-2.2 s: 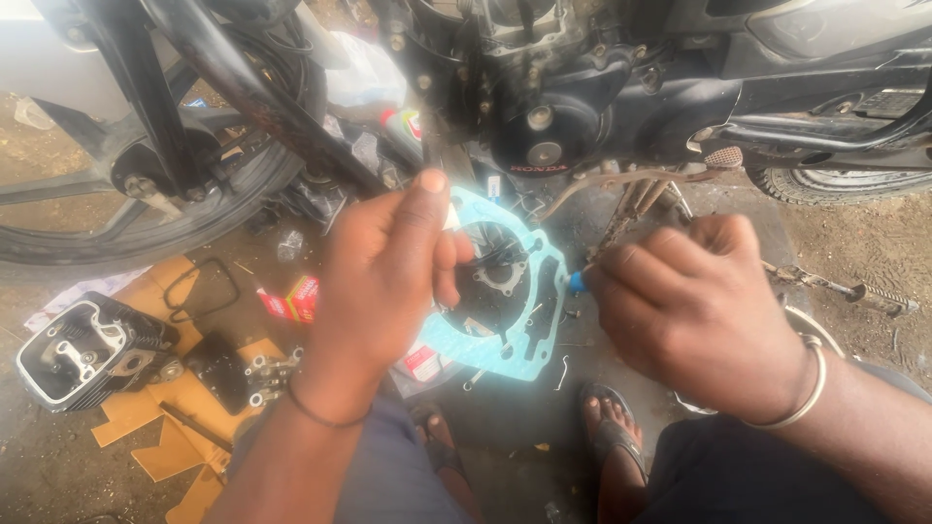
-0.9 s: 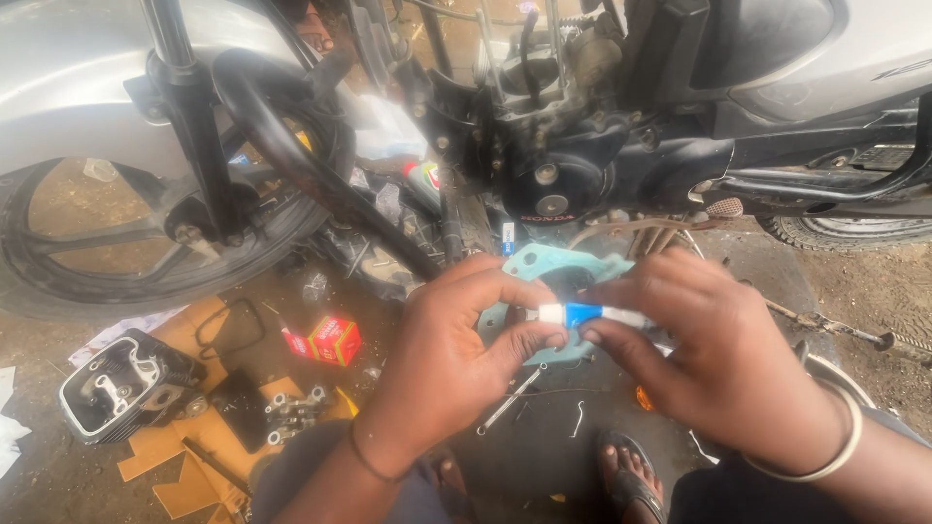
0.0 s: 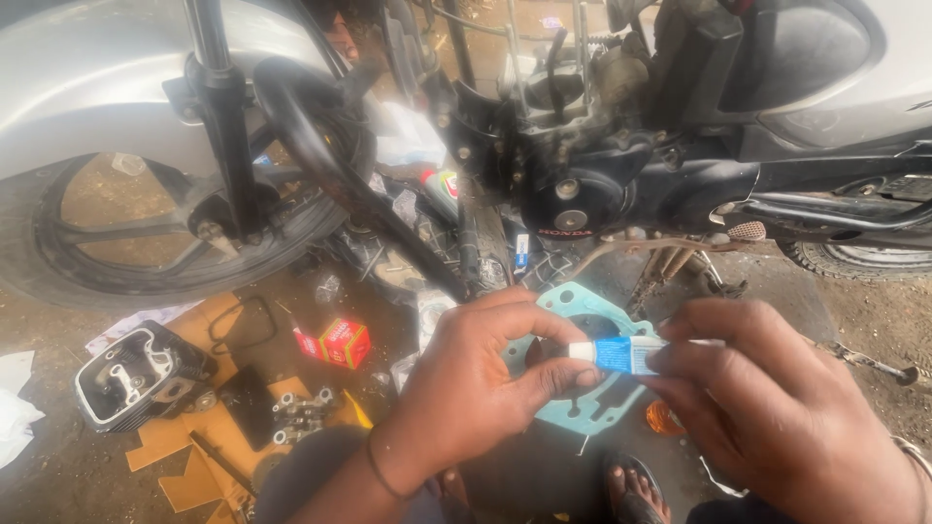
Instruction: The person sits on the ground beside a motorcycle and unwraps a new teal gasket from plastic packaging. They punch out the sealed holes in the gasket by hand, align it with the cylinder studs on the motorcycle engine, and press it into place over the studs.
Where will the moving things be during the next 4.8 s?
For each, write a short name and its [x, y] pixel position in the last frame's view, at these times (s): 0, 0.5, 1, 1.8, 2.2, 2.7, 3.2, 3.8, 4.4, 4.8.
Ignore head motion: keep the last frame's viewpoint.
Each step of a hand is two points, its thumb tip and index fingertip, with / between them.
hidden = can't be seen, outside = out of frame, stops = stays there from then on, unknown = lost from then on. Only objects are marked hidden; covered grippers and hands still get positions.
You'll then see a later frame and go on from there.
teal gasket: [580, 357] [584, 313] [481, 287] [630, 335] [643, 355] [643, 313] [626, 303] [616, 283] [634, 284] [637, 272]
blue and white sealant tube: [629, 354] [641, 368] [512, 429] [477, 403] [440, 376] [440, 376] [440, 376] [440, 376] hidden hidden
left hand: [593, 378]/[580, 353] [584, 388]/[568, 337] [500, 320]/[475, 316] [631, 293]/[630, 279] [653, 276]/[635, 279] [644, 269]/[633, 264] [627, 256]/[617, 252] [623, 238]/[603, 241] [636, 229]/[613, 232] [628, 208]/[604, 214]
right hand: [653, 397]/[674, 350] [669, 340]/[664, 337] [512, 414]/[524, 409] [646, 318]/[636, 312] [641, 317]/[635, 317] [656, 292]/[655, 269] [687, 283]/[687, 276] [654, 282]/[652, 275] [651, 297]/[656, 279] [692, 276]/[700, 255]

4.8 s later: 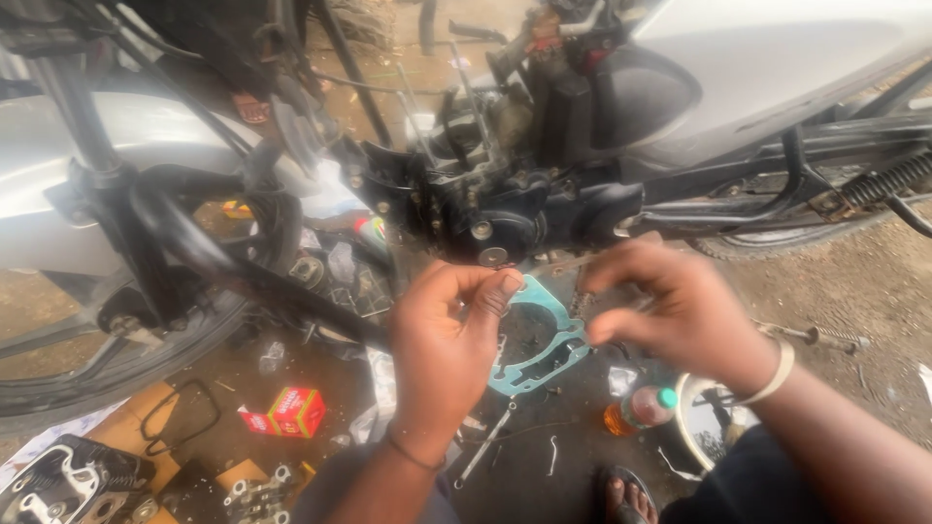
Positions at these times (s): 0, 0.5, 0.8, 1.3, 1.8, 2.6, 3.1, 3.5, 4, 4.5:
teal gasket: [536, 335] [543, 327] [535, 330] [539, 309] [539, 317] [544, 310] [542, 309] [518, 303] [521, 373] [518, 384]
left hand: [515, 279]/[501, 281] [525, 283]/[508, 285] [504, 276]/[493, 279] [511, 280]/[501, 280] [489, 276]/[478, 279] [478, 268]/[469, 272] [470, 264]/[463, 271] [448, 266]/[448, 273] [581, 311]/[545, 348] [540, 313]/[545, 353]
right hand: [596, 318]/[601, 294] [606, 326]/[602, 318] [613, 311]/[616, 296] [591, 328]/[583, 316] [640, 263]/[620, 261] [642, 255]/[640, 261] [630, 251]/[633, 261] [601, 283]/[592, 281] [575, 343]/[582, 331] [561, 349]/[574, 332]

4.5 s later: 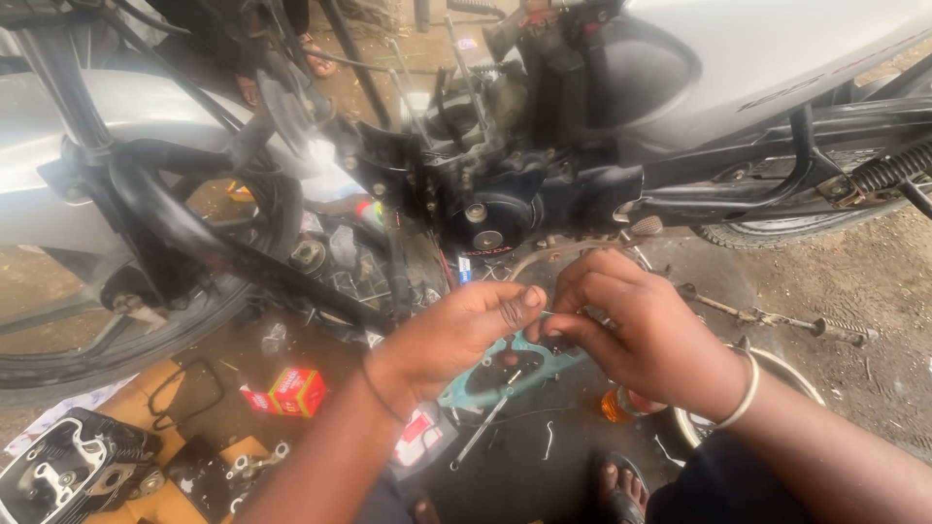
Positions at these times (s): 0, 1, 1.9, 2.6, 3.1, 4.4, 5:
teal gasket: [510, 368] [518, 388] [506, 386] [493, 368] [497, 366] [498, 346] [542, 405]
left hand: [534, 297]/[539, 338] [540, 319]/[538, 356] [524, 314]/[529, 350] [480, 284]/[495, 325] [471, 271]/[485, 311] [432, 270]/[466, 294] [551, 310]/[524, 366]
right hand: [554, 334]/[568, 317] [607, 339]/[587, 318] [587, 342]/[580, 340] [567, 335]/[578, 331] [596, 266]/[572, 289] [566, 304]/[561, 318] [534, 367]/[550, 331]

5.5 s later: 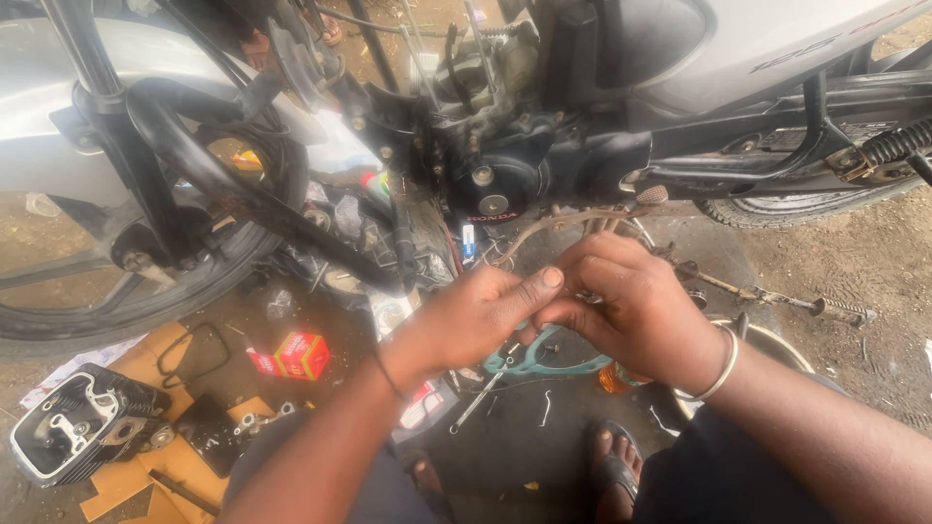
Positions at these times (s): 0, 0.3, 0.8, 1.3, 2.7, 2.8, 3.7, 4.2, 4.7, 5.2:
teal gasket: [550, 346] [543, 328] [550, 327] [528, 301] [573, 232] [571, 233] [558, 228] [546, 242] [566, 237] [536, 257]
left hand: [552, 274]/[537, 335] [540, 267]/[514, 325] [537, 259]/[509, 314] [508, 237]/[487, 292] [525, 208]/[530, 238] [528, 212]/[530, 255] [502, 205]/[508, 239] [505, 216]/[509, 232] [512, 213]/[514, 244] [484, 210]/[489, 248]
right hand: [544, 324]/[560, 294] [555, 331]/[564, 307] [581, 320]/[588, 309] [612, 268]/[609, 249] [537, 293]/[538, 262] [531, 293]/[533, 272] [547, 260]/[546, 260] [521, 294]/[520, 292] [539, 277]/[542, 270] [566, 291]/[587, 288]

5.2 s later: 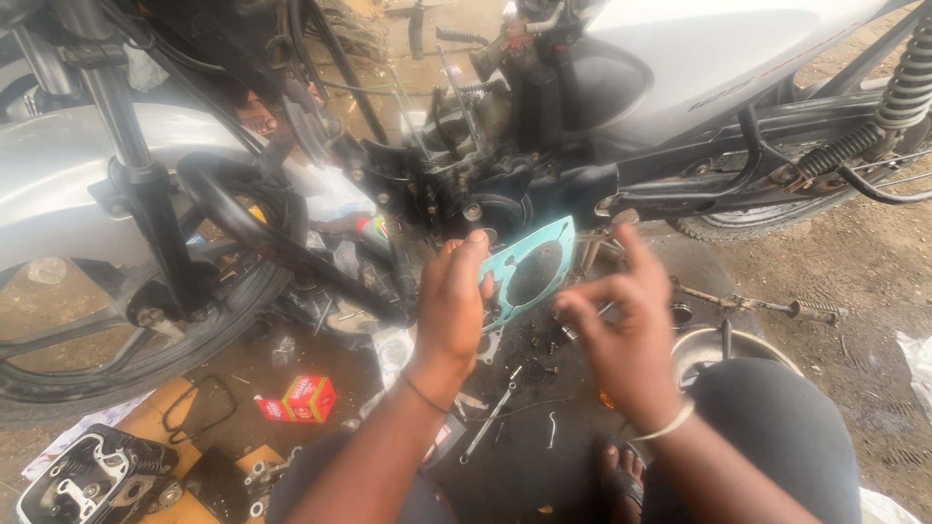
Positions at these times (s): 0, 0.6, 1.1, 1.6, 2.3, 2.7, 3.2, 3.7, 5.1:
teal gasket: [524, 274] [519, 306] [495, 280] [494, 275] [494, 270] [490, 248] [496, 293] [520, 356] [534, 314]
left hand: [476, 236]/[483, 270] [458, 252]/[473, 275] [426, 238]/[435, 239] [426, 228]/[433, 237] [421, 226]/[438, 241] [417, 226]/[442, 223] [405, 216]/[442, 237] [539, 284]/[511, 337] [518, 263]/[504, 309]
right hand: [553, 302]/[571, 298] [543, 267]/[555, 271] [552, 249]/[554, 258] [554, 243]/[543, 266] [558, 244]/[536, 284] [539, 266]/[523, 278] [536, 281]/[539, 296] [527, 333]/[529, 323] [608, 297]/[606, 292]

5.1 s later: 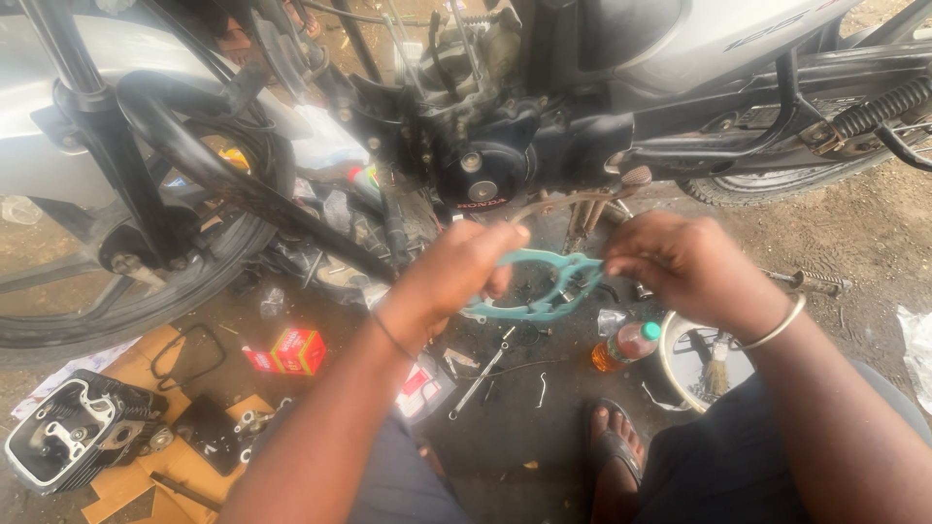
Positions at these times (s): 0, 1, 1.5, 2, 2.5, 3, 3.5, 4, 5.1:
teal gasket: [532, 285] [519, 260] [519, 262] [510, 256] [506, 236] [491, 233] [508, 279] [525, 242] [408, 1]
left hand: [517, 229]/[499, 280] [476, 194]/[474, 215] [476, 200]/[469, 222] [454, 190]/[458, 226] [444, 186]/[452, 232] [429, 178]/[438, 225] [470, 188]/[489, 231] [460, 185]/[496, 209] [444, 93]/[384, 113]
right hand: [614, 270]/[612, 264] [544, 265]/[543, 264] [555, 254]/[543, 256] [537, 283]/[534, 277] [572, 235]/[545, 247] [597, 249]/[579, 208] [597, 301]/[524, 284] [574, 309]/[543, 266] [431, 82]/[408, 13]

